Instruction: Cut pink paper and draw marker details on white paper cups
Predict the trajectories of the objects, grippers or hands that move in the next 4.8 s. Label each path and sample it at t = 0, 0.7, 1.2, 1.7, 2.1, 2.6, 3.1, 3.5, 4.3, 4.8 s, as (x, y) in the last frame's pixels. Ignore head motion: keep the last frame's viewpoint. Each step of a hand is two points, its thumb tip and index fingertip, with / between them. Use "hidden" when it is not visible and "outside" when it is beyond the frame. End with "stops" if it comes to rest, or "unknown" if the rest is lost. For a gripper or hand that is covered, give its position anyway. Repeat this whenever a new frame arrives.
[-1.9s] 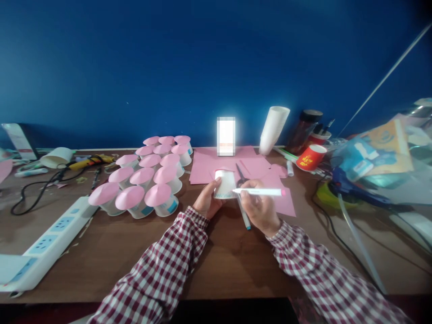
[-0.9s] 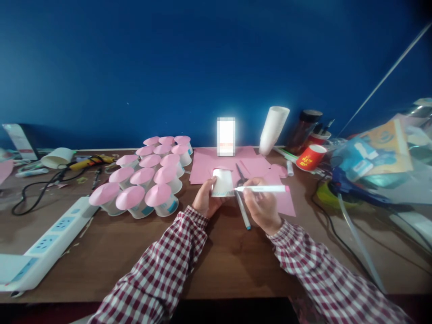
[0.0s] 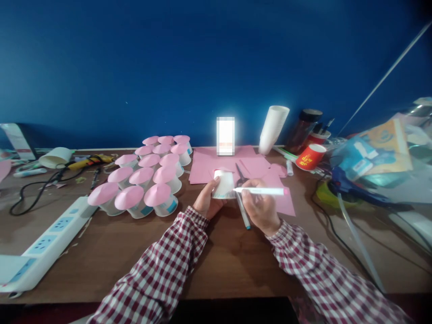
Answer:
white marker with pink end: (261, 191) (267, 188) (248, 193) (248, 192) (247, 193) (250, 192) (251, 192) (247, 196) (249, 193) (253, 192)
white paper cup with pink roof: (224, 184) (223, 183) (220, 179) (212, 177) (211, 178) (217, 177) (223, 177) stops
left hand: (221, 176)/(228, 177) (220, 175)/(227, 177) (220, 175)/(220, 173) (214, 174)/(203, 172) (216, 175)/(208, 172) (217, 172)/(215, 172) (218, 174)/(218, 175) (218, 173)/(221, 174) stops
right hand: (242, 190)/(242, 191) (251, 181)/(247, 179) (240, 186)/(238, 176) (239, 187)/(238, 176) (239, 188)/(236, 177) (236, 189)/(239, 175) (240, 187)/(242, 174) (235, 191)/(235, 179) (236, 187)/(239, 176) (244, 185)/(240, 176)

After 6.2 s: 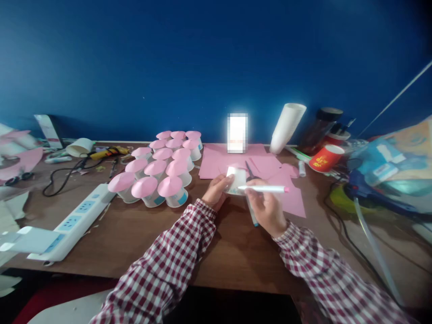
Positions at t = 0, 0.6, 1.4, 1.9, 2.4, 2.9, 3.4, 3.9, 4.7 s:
left hand: (235, 175)/(236, 179) (236, 175)/(239, 177) (235, 176)/(236, 182) (235, 175)/(240, 178) (234, 174)/(240, 175) (234, 174)/(240, 175) (233, 173)/(238, 175) (232, 173)/(236, 175) (230, 173)/(237, 170)
right hand: (248, 188)/(244, 188) (246, 189)/(244, 190) (249, 187)/(246, 189) (249, 187)/(246, 189) (250, 189)/(250, 187) (250, 189)/(250, 189) (253, 188)/(252, 189) (254, 187)/(253, 189) (257, 185)/(255, 187)

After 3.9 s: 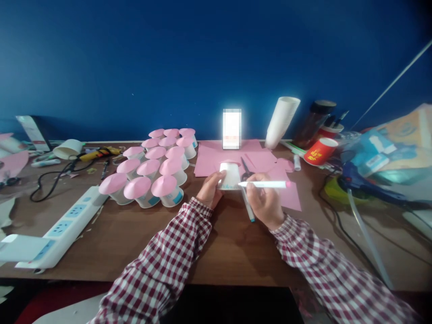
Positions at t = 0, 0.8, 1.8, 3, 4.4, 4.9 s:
white paper cup with pink roof: (229, 176) (229, 176) (227, 174) (223, 172) (125, 138) (142, 125)
left hand: (227, 170)/(231, 172) (225, 170)/(232, 166) (222, 168)/(231, 167) (229, 175)/(213, 162) (131, 138)/(125, 137) (148, 125)/(141, 125)
right hand: (249, 183)/(248, 185) (251, 181)/(250, 182) (253, 180)/(251, 182) (252, 177)/(247, 171) (251, 175)/(248, 168) (249, 177)/(246, 170)

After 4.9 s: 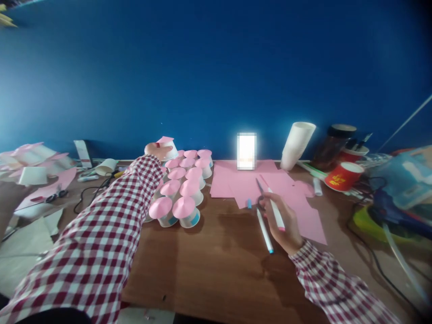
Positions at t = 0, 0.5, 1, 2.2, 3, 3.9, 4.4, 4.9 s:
white marker with pink end: (276, 212) (274, 215) (273, 214) (272, 216) (296, 201) (286, 205) (268, 226) (274, 220)
white paper cup with pink roof: (167, 148) (173, 144) (159, 138) (130, 230) stops
white paper cup with pink roof: (186, 212) (186, 212) (186, 212) (186, 212) (186, 212) (188, 210) (221, 216) (244, 197)
left hand: (172, 148)/(167, 148) (176, 143)/(170, 144) (161, 138)/(157, 136) (133, 244)/(108, 236) (190, 220)/(179, 222) (194, 218)/(181, 227) (225, 227)/(217, 229) (249, 205)/(248, 201)
right hand: (267, 203)/(263, 195) (264, 208)/(260, 197) (263, 204)/(260, 198) (262, 208)/(257, 205) (287, 191)/(282, 187) (277, 196)/(272, 190) (253, 217)/(252, 207) (260, 210)/(258, 201)

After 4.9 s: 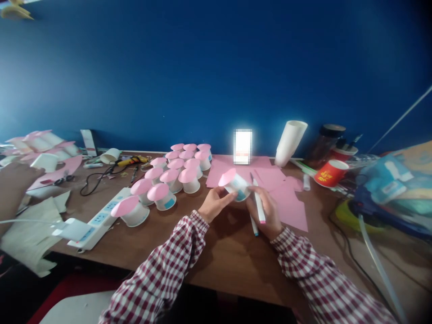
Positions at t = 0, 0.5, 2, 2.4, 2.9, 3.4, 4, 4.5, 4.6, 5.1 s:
left hand: (238, 192)/(238, 190) (229, 183)/(234, 183) (234, 186)/(240, 189) (234, 187)/(240, 190) (234, 187)/(240, 189) (234, 186)/(239, 189) (234, 186)/(239, 189) (236, 187)/(241, 190) (234, 186)/(239, 189) (231, 184)/(237, 187)
right hand: (248, 197)/(247, 189) (252, 193)/(251, 185) (247, 200)/(246, 199) (246, 201)/(245, 200) (248, 200)/(246, 199) (247, 200)/(246, 200) (246, 200)/(244, 199) (245, 200)/(244, 199) (248, 200)/(246, 198) (248, 199)/(244, 195)

